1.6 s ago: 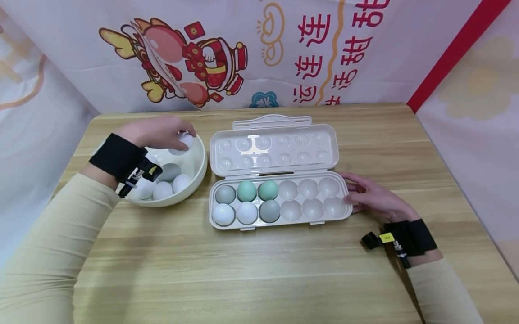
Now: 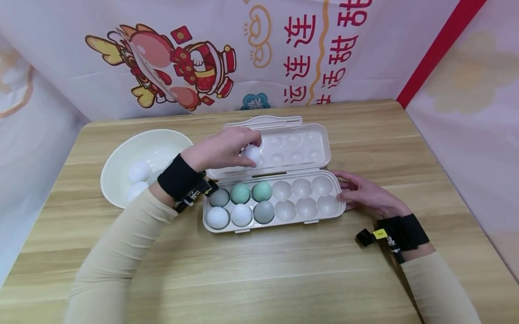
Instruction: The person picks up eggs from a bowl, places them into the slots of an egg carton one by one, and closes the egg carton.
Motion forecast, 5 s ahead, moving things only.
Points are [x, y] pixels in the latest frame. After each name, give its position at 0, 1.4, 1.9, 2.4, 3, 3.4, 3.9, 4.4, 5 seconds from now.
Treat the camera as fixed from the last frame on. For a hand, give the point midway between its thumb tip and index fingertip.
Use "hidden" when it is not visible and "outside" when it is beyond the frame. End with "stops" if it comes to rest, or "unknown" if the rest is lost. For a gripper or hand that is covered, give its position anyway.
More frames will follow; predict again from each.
white egg: [251, 155] [283, 184] [283, 189] stops
left hand: [255, 158] [285, 184] [284, 187] [282, 190] [273, 182] [239, 169] [186, 161] [170, 176] [161, 173]

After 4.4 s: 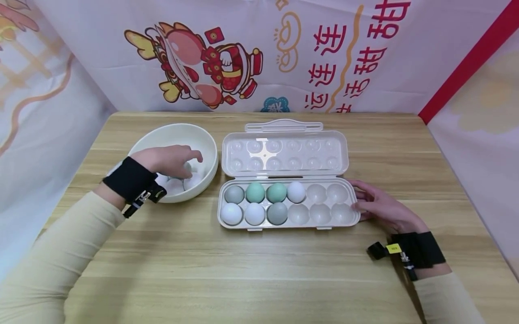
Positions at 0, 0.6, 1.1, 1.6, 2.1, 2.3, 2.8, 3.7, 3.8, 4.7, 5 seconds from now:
grey-green egg: [184, 169] [182, 164] [181, 162] [179, 164] [186, 154] [187, 151] [203, 150] [243, 174] [249, 177] hidden hidden
left hand: [192, 170] [183, 166] [180, 163] [175, 164] [185, 158] [187, 155] [204, 154] [245, 177] [250, 180] [292, 209] [298, 214]

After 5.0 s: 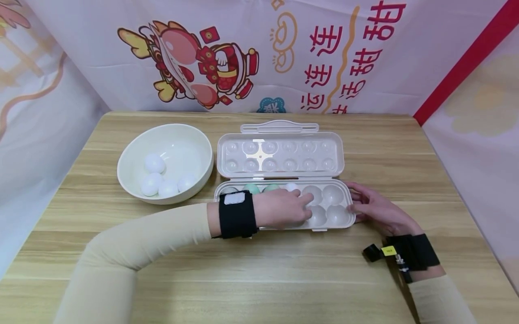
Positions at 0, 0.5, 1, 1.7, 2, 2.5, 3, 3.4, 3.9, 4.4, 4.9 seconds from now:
left hand: [293, 216] [296, 220] [297, 220] [299, 216] [292, 208] [265, 195] [235, 185] [219, 171] [203, 168] [189, 173] [191, 178]

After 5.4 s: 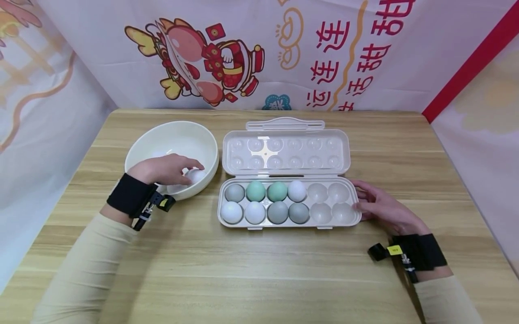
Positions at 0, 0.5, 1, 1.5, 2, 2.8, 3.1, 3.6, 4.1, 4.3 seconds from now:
white egg: [195, 176] [195, 176] [199, 173] [200, 170] [205, 164] [222, 151] [248, 158] [297, 169] [332, 181] [336, 185]
left hand: [194, 176] [194, 177] [198, 177] [201, 173] [205, 167] [224, 154] [249, 161] [295, 171] [331, 183] [334, 187]

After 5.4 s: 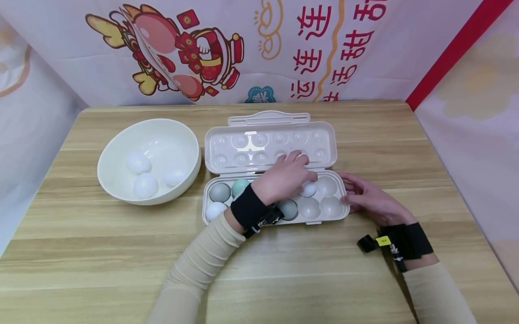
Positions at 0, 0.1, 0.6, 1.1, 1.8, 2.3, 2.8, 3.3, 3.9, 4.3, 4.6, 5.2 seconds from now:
white egg: [174, 176] [174, 176] [174, 176] [174, 176] [174, 176] [174, 176] [170, 175] [171, 173] [165, 159] [169, 133] [189, 120] [239, 128]
left hand: [303, 186] [303, 185] [303, 178] [248, 149] [173, 146] [172, 161] [171, 172] [171, 171] [168, 159] [172, 133] [191, 121] [237, 130]

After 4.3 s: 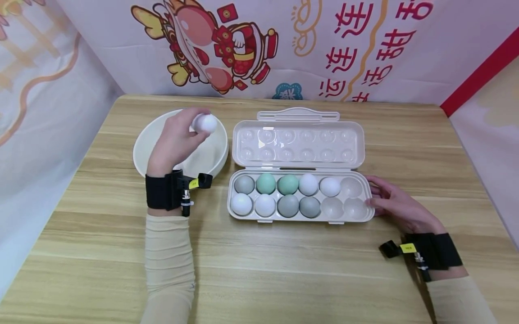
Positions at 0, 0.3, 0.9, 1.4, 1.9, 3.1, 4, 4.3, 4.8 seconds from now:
white egg: [205, 124] [226, 112] [275, 123] [329, 172] [343, 194] hidden [332, 207] stops
left hand: [206, 124] [226, 113] [273, 125] [329, 172] [343, 196] [337, 207] [343, 174] [283, 116] [177, 65]

